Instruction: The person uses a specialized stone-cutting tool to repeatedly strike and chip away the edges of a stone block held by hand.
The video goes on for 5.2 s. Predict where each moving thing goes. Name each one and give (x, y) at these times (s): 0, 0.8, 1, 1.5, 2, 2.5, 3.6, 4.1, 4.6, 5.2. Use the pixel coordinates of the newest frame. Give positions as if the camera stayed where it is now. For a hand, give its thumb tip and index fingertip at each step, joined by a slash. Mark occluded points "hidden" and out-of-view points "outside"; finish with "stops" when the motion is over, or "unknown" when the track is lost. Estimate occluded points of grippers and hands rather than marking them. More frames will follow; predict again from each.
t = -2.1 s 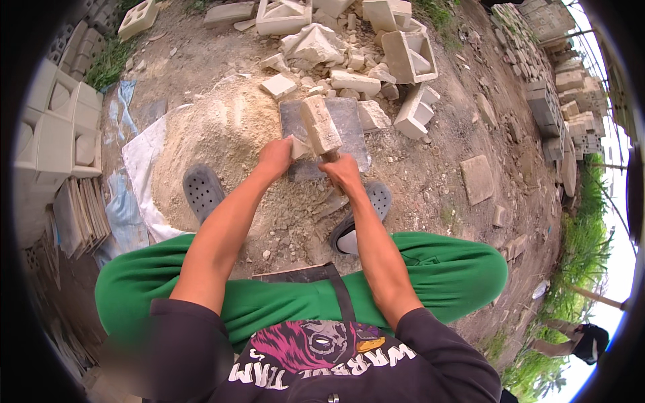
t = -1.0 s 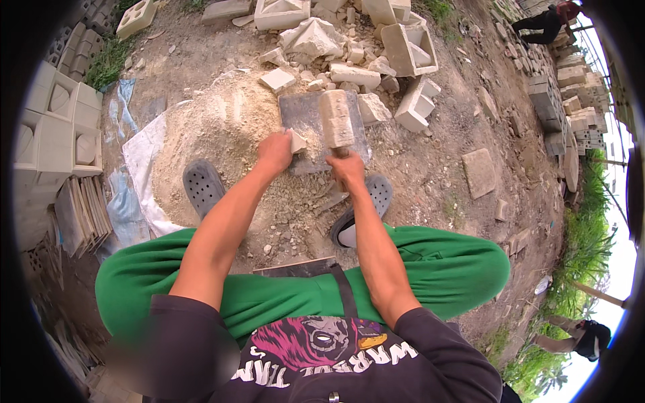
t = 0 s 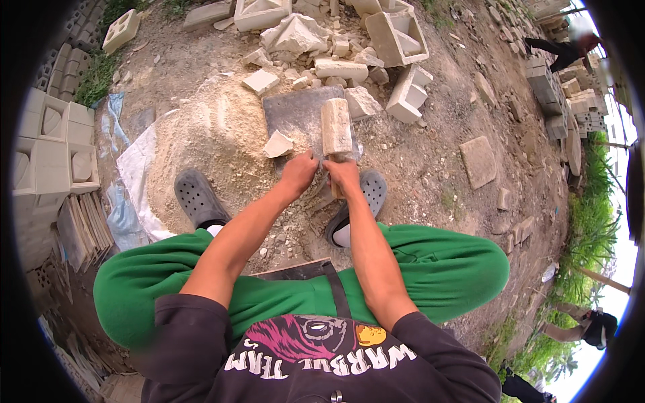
wooden block mallet: (336, 127) (323, 132) (309, 136) (309, 133) (333, 130) (336, 129) (310, 125) (311, 122) (315, 122) (319, 119)
small cream stone chunk: (277, 145) (289, 143) (289, 148) (289, 149) (266, 136) (302, 134) (289, 146) stops
left hand: (312, 166)/(312, 165) (290, 154)/(288, 139) (289, 160)/(288, 141) (287, 158)/(287, 140) (288, 137)/(288, 138) (298, 135)/(301, 132) (288, 158)/(285, 146) (284, 161)/(286, 143) stops
right hand: (326, 163)/(330, 168) (315, 168)/(324, 169) (305, 172)/(314, 171) (312, 171)/(320, 172) (324, 167)/(329, 173) (329, 166)/(335, 168) (310, 166)/(317, 171) (305, 161)/(311, 163) (308, 160)/(314, 161) (308, 157)/(316, 159)

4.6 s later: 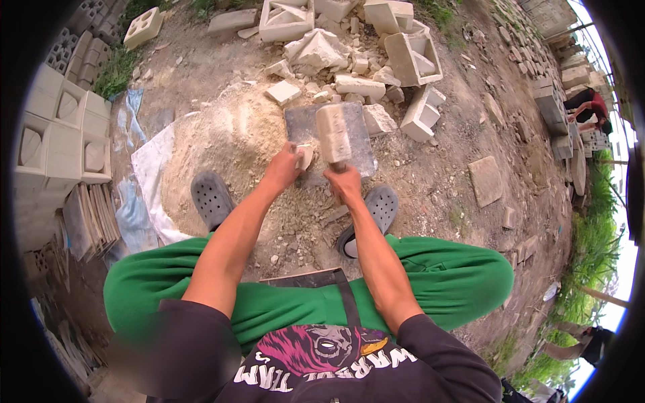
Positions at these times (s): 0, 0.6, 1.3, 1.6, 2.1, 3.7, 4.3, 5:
wooden block mallet: (334, 135) (338, 132) (320, 138) (328, 136) (327, 140) (335, 135) (334, 124) (333, 135)
left hand: (300, 171)/(301, 154) (302, 173)/(301, 155) (299, 168)/(299, 155) (302, 164)/(301, 155) (304, 157)/(301, 154) (300, 154)/(296, 153) stops

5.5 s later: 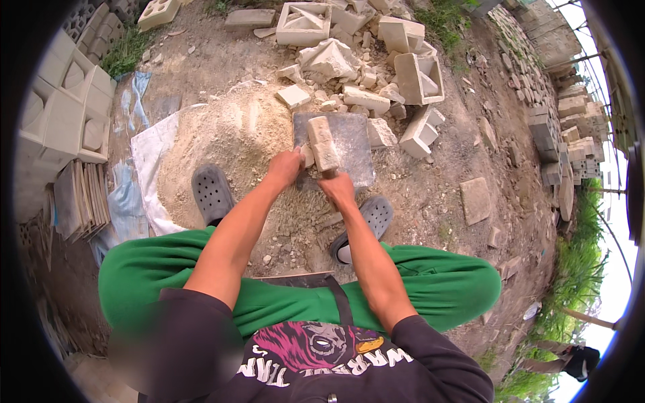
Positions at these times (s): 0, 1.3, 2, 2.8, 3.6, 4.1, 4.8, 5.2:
wooden block mallet: (322, 144) (340, 146) (334, 140) (328, 143) (328, 142) (334, 134) (335, 143) (331, 144)
small cream stone chunk: (306, 156) (300, 153) (301, 143) (301, 152) (297, 149) (301, 148) (297, 156) (290, 144)
left hand: (303, 159)/(298, 157) (299, 160)/(301, 152) (303, 153)/(307, 141) (299, 170)/(298, 157) (294, 165)/(288, 165) (308, 158)/(308, 143) (300, 167)/(296, 155) (294, 154)/(291, 144)

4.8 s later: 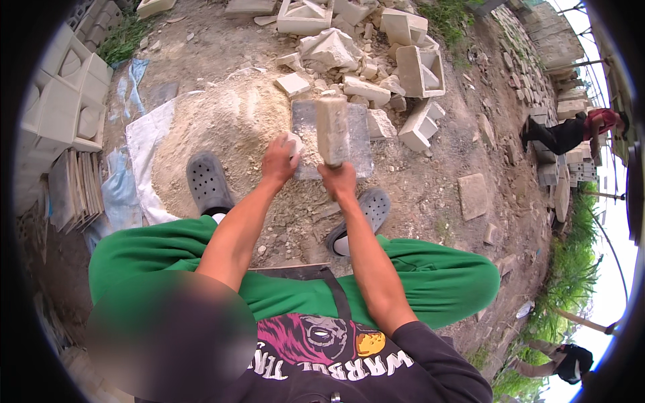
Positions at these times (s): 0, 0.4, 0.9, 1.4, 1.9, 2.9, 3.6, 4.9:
wooden block mallet: (333, 131) (328, 132) (346, 132) (328, 134) (332, 139) (327, 141) (344, 121) (347, 121)
small cream stone chunk: (293, 144) (283, 133) (316, 144) (315, 145) (325, 145) (317, 145) (319, 144) (312, 148)
left hand: (296, 155)/(292, 143) (290, 141)/(288, 131) (308, 154)/(310, 148) (307, 158)/(306, 150) (305, 157)/(304, 154) (303, 159)/(300, 157) (302, 153)/(298, 158) (298, 153)/(296, 154)

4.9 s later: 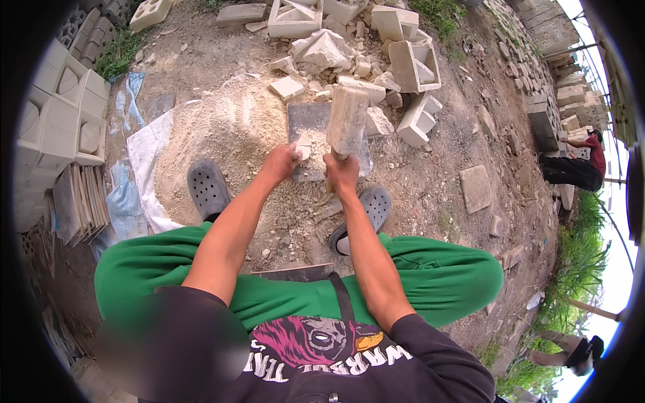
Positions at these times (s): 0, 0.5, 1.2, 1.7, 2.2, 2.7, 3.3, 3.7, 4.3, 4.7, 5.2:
wooden block mallet: (346, 121) (335, 132) (333, 122) (341, 116) (342, 118) (335, 124) (321, 130) (339, 116) (321, 131) (335, 111) (317, 128)
small cream stone chunk: (302, 150) (309, 150) (304, 145) (293, 153) (293, 153) (293, 153) (293, 153) (293, 153) (293, 153) (293, 153) (278, 171)
left hand: (300, 155)/(298, 156) (303, 156)/(302, 155) (302, 145)/(304, 142) (305, 144)/(303, 141) (305, 143)/(304, 141) (305, 141)/(303, 140) (303, 143)/(299, 145) (306, 139)/(304, 139) (305, 141)/(303, 141) (308, 144)/(306, 143) (301, 175)/(297, 159)
right hand: (326, 157)/(330, 161) (321, 167)/(327, 172) (321, 159)/(328, 161) (323, 152)/(328, 157) (321, 154)/(326, 156) (319, 159)/(324, 162) (317, 167)/(324, 170) (323, 154)/(329, 157) (316, 166)/(323, 168) (324, 154)/(331, 158) (316, 166)/(322, 169)

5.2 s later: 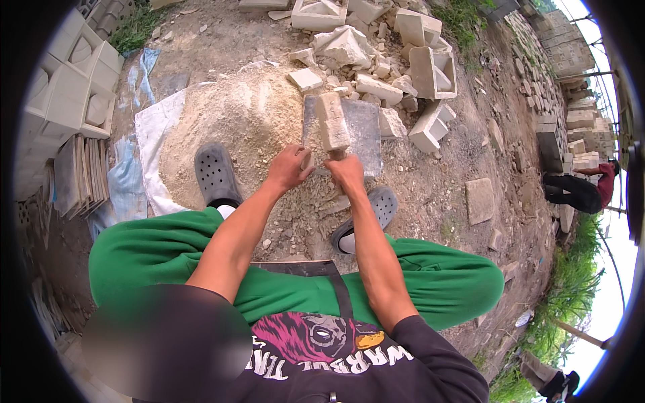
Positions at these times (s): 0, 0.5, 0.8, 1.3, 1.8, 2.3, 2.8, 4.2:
small cream stone chunk: (305, 159) (307, 153) (311, 151) (318, 141) (312, 140) (309, 142) (327, 156) (336, 150)
left hand: (312, 168)/(309, 151) (313, 160)/(308, 142) (310, 160)/(310, 143) (310, 152)/(314, 139) (311, 151)/(308, 144) (308, 152)/(307, 146) (308, 158)/(305, 142) (316, 158)/(311, 144)

